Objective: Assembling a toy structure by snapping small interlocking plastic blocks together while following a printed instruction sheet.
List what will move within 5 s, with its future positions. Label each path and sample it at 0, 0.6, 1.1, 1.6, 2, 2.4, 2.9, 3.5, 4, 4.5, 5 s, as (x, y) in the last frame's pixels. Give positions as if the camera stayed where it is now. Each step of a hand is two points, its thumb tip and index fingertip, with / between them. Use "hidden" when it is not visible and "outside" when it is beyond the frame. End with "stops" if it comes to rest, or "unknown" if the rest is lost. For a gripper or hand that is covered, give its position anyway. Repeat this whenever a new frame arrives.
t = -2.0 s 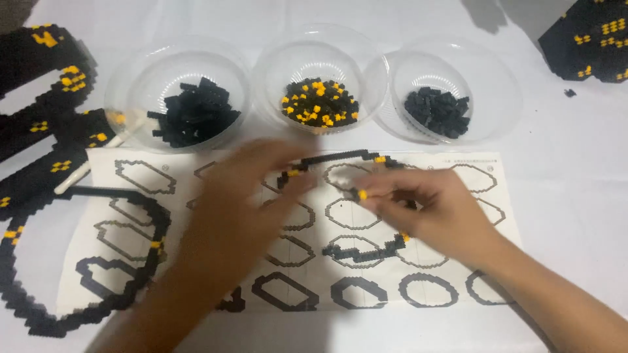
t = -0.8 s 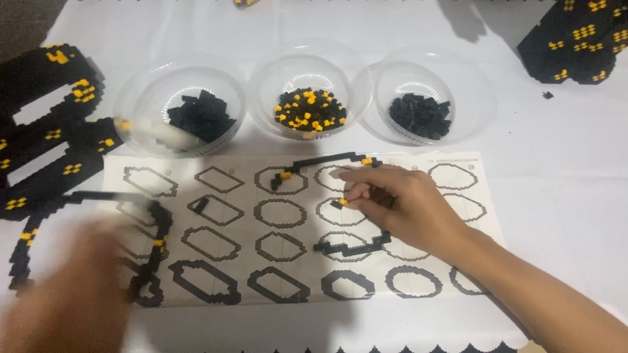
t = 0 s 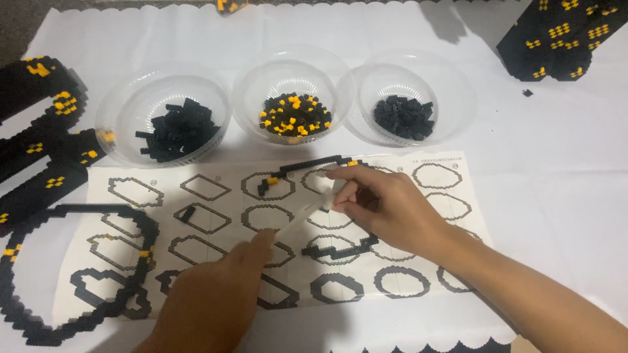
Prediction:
small white plastic hammer: (294, 224) (292, 225) (283, 270) (280, 261) (279, 264) (294, 264) (324, 268) (326, 264) (316, 258) (331, 197) (320, 196)
open C-shaped black and yellow block frame: (373, 178) (373, 178) (377, 190) (375, 187) (374, 189) (376, 185) (376, 190) (374, 189) (375, 186) (373, 187) (374, 195)
left hand: (249, 269)/(268, 233) (251, 264)/(269, 231) (249, 314)/(256, 299) (263, 344)/(249, 272) outside/(258, 283) (262, 312)/(263, 273) (289, 310)/(298, 264) (297, 316)/(300, 261) (285, 278)/(300, 256) (294, 215)/(302, 214) (288, 215)/(297, 222)
right hand: (337, 207)/(326, 179) (337, 208)/(325, 180) (345, 259)/(337, 243) (337, 252)/(333, 240) (340, 253)/(336, 242) (369, 243)/(353, 234) (378, 229)/(365, 221) (377, 228)/(367, 225) (373, 226)/(358, 219) (373, 227)/(367, 226) (384, 216)/(365, 198)

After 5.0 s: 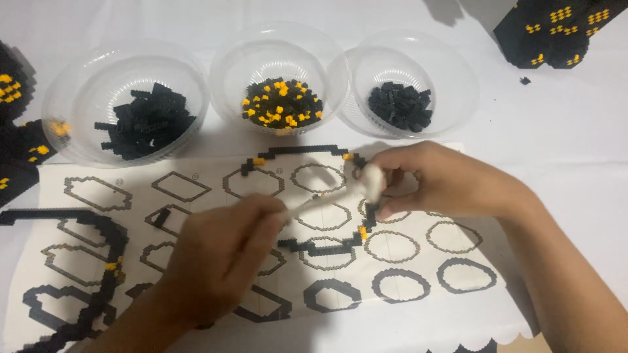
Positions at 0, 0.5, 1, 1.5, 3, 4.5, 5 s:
small white plastic hammer: (316, 203) (338, 227) (330, 231) (338, 200) (313, 157) (293, 187) (249, 179)
open C-shaped black and yellow block frame: (369, 191) (371, 188) (371, 188) (373, 191) (370, 183) (363, 201) (365, 207)
left hand: (277, 222)/(287, 228) (295, 256)/(301, 237) (292, 257)/(300, 234) (301, 238)/(307, 222) (287, 191)/(285, 180) (263, 233)/(273, 191) (224, 231)/(226, 193)
right hand: (381, 216)/(361, 197) (387, 204)/(363, 200) (386, 205)/(362, 198) (381, 211)/(361, 180) (358, 200)/(357, 149) (345, 181)/(333, 152) (349, 180)/(330, 154)

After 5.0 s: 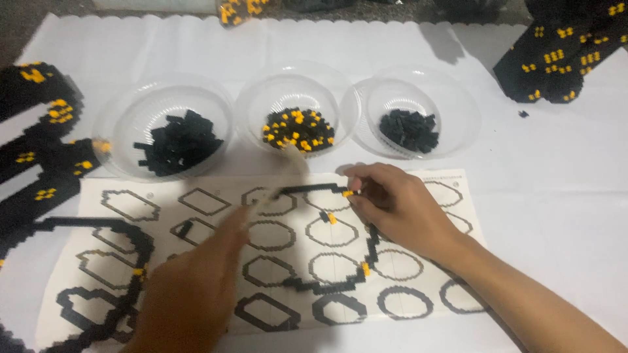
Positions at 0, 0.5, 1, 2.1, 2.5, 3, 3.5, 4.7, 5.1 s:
small white plastic hammer: (266, 194) (216, 209) (207, 235) (260, 310) (258, 297) (267, 305) (289, 306) (283, 201) (269, 201)
left hand: (242, 241)/(244, 206) (200, 262)/(201, 228) (184, 279)/(190, 241) (219, 347)/(217, 295) outside/(228, 308) outside/(247, 318) outside/(266, 314) (257, 245)/(260, 207) (245, 244)/(247, 211)

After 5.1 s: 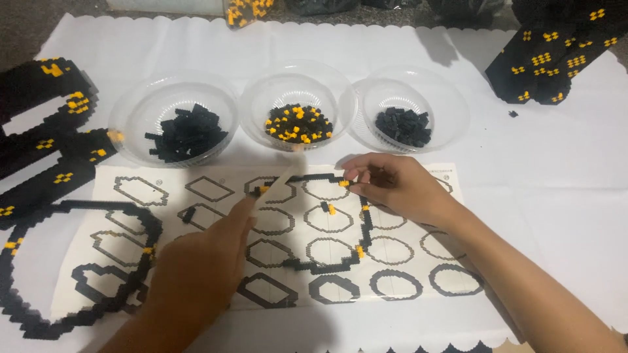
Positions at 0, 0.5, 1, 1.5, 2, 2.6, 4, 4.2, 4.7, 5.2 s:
small white plastic hammer: (271, 191) (231, 211) (211, 220) (228, 201) (203, 210) (208, 218) stops
small black and yellow block piece: (328, 208) (328, 208) (328, 208) (328, 208) (328, 208) (331, 213) (340, 185) (345, 186) (347, 193) (347, 193)
left hand: (248, 230)/(250, 200) (207, 255)/(210, 222) (187, 265)/(191, 234) (208, 251)/(213, 218) (187, 230)/(177, 212) (332, 221)/(338, 214) (341, 193)/(344, 181) (338, 191)/(344, 182) (341, 196)/(344, 187) (339, 193)/(343, 188)
right hand: (353, 188)/(343, 178) (351, 189)/(341, 179) (352, 189)/(342, 181) (351, 188)/(341, 180) (358, 185)/(348, 177) (358, 185)/(347, 173) (346, 194)/(348, 195) (352, 193)/(353, 193) (353, 202)/(350, 200) (360, 200)/(348, 197)

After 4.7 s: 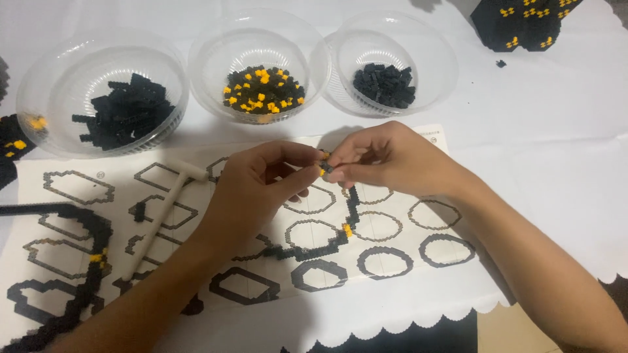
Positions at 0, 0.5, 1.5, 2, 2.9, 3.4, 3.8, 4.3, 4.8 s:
small black and yellow block piece: (324, 169) (323, 169) (326, 172) (327, 169) (323, 163) (321, 150) (322, 148) (321, 153) (319, 161)
left hand: (316, 172)/(320, 161) (315, 170)/(319, 162) (316, 168)/(325, 159) (318, 171)/(325, 155) (320, 166)/(324, 171) (310, 158)/(317, 181) (303, 158)/(316, 163) (175, 113)/(172, 141) (138, 74)/(149, 65)
right hand: (331, 178)/(328, 176) (340, 175)/(326, 172) (336, 175)/(328, 188) (335, 171)/(326, 177) (335, 165)/(324, 140) (324, 158)/(319, 154) (328, 157)/(320, 149) (323, 158)/(320, 163) (319, 170)/(315, 169)

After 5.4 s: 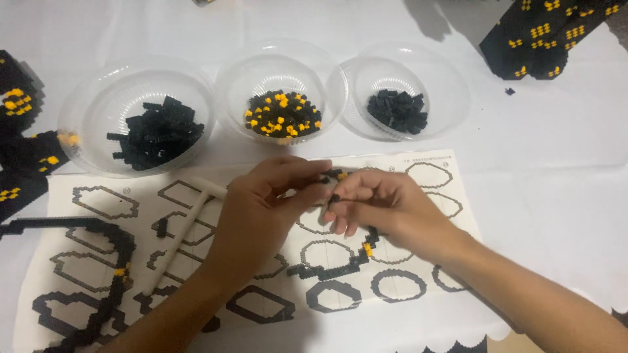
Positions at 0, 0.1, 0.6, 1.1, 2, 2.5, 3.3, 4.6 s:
small black and yellow block piece: (335, 199) (337, 199) (372, 148) (363, 156) (353, 178) (343, 195) (341, 200) (342, 203)
small black block: (323, 180) (323, 182) (329, 190) (324, 181) (334, 187) (327, 179) (333, 188) (334, 191)
left hand: (325, 192)/(328, 163) (326, 193)/(329, 164) (335, 202)/(338, 186) (330, 194)/(332, 178) (335, 201)/(339, 181) (329, 192)/(332, 171) (329, 193)/(333, 177) (328, 190)/(333, 180)
right hand: (339, 211)/(330, 207) (342, 210)/(332, 207) (375, 150)/(372, 157) (367, 158)/(362, 161) (358, 179)/(349, 183) (354, 195)/(343, 197) (353, 202)/(343, 203) (350, 202)/(341, 207)

